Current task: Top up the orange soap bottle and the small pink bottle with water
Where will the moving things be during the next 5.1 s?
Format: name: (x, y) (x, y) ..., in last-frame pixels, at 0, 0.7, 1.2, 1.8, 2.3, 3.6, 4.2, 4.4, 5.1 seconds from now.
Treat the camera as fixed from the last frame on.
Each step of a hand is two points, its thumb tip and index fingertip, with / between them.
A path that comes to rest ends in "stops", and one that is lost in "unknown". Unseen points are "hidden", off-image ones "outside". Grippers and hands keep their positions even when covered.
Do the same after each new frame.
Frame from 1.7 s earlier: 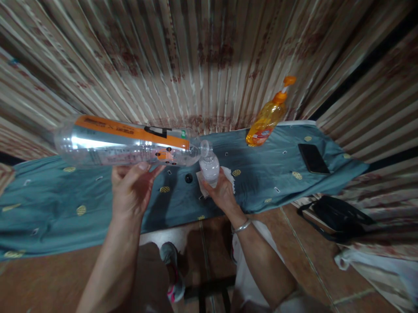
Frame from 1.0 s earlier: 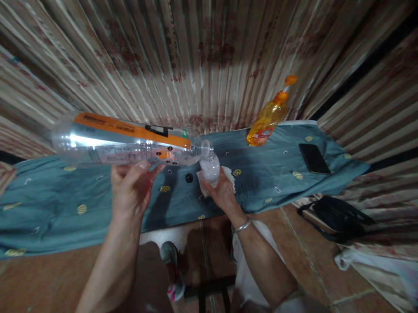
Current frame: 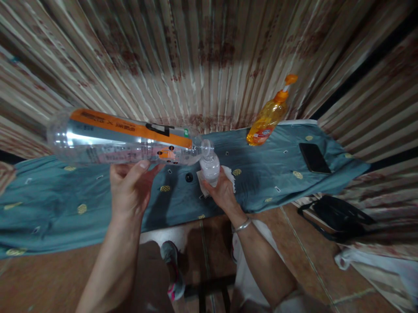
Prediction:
left hand: (155, 160)/(140, 157) (155, 160)/(140, 157) (155, 160)/(139, 160) (157, 161)/(141, 168) (158, 160)/(142, 158) (157, 161)/(132, 147) (156, 161)/(134, 153) (155, 161)/(135, 151) (156, 161)/(133, 147)

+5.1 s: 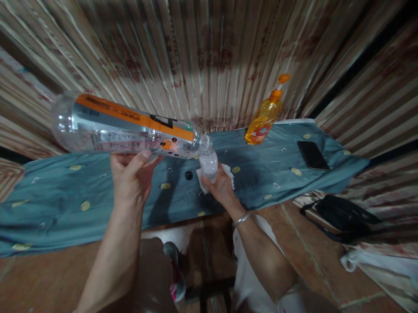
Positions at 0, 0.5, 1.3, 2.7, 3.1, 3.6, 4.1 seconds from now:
large clear water bottle with orange label: (128, 130) (128, 131) (127, 129) (124, 127) (123, 126) (120, 124) (118, 122)
left hand: (156, 152)/(136, 139) (157, 152)/(137, 142) (157, 149)/(135, 139) (152, 145)/(129, 143) (151, 144)/(125, 134) (150, 142)/(125, 136) (150, 142)/(124, 133)

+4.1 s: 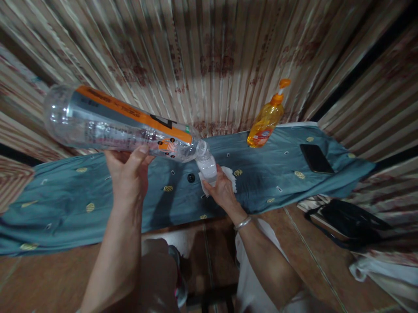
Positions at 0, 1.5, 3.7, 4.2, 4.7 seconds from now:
large clear water bottle with orange label: (123, 128) (116, 122) hidden hidden (154, 159)
left hand: (152, 146)/(128, 137) (150, 145)/(118, 124) unknown

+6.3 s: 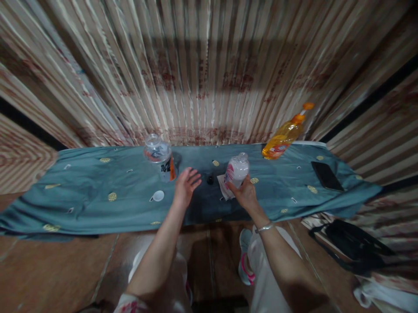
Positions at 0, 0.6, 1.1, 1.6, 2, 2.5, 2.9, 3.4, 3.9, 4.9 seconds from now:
black bottle cap: (210, 179) (211, 180) (222, 183) (235, 189) (256, 156) (242, 153) stops
left hand: (188, 168)/(190, 167) (216, 184)/(213, 174) (228, 190)/(221, 170) (233, 200)/(240, 177) (244, 187)/(224, 159) (244, 177)/(229, 155) stops
right hand: (228, 182)/(239, 172) (232, 183)/(250, 167) (238, 189)/(237, 177) (235, 194)/(233, 180) (256, 163)/(250, 150) (248, 157)/(238, 155) (237, 157)/(243, 150) (246, 158)/(240, 155) (247, 155)/(241, 151) (240, 158)/(244, 152)

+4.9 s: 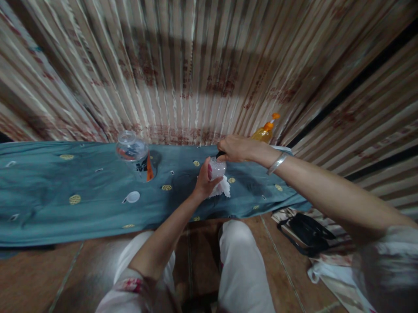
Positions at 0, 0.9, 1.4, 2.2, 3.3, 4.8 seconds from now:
black bottle cap: (221, 154) (221, 155) (221, 155) (220, 155) (220, 154) (213, 156)
right hand: (218, 160)/(223, 154) (221, 161)/(218, 156) (221, 161)/(216, 156) (218, 161)/(219, 155) (216, 161)/(219, 154) (226, 173)/(225, 165)

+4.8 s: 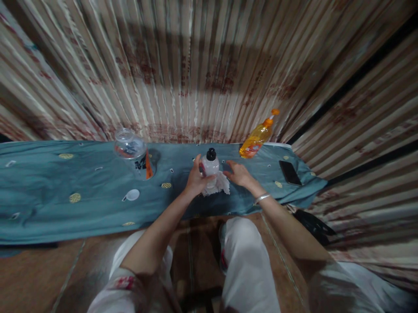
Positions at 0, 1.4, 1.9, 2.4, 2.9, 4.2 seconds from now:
small bottle with pink label: (210, 169) hidden (198, 172) (200, 169) (200, 170) (191, 161)
black bottle cap: (211, 154) hidden (200, 155) (202, 150) (203, 151) (175, 138)
white paper tissue: (219, 183) (208, 177) (209, 159) (209, 163) (204, 182) hidden
right hand: (225, 171)/(224, 163) (207, 174)/(202, 168) (209, 166)/(207, 155) (204, 173)/(208, 157) (204, 186)/(205, 174) unknown

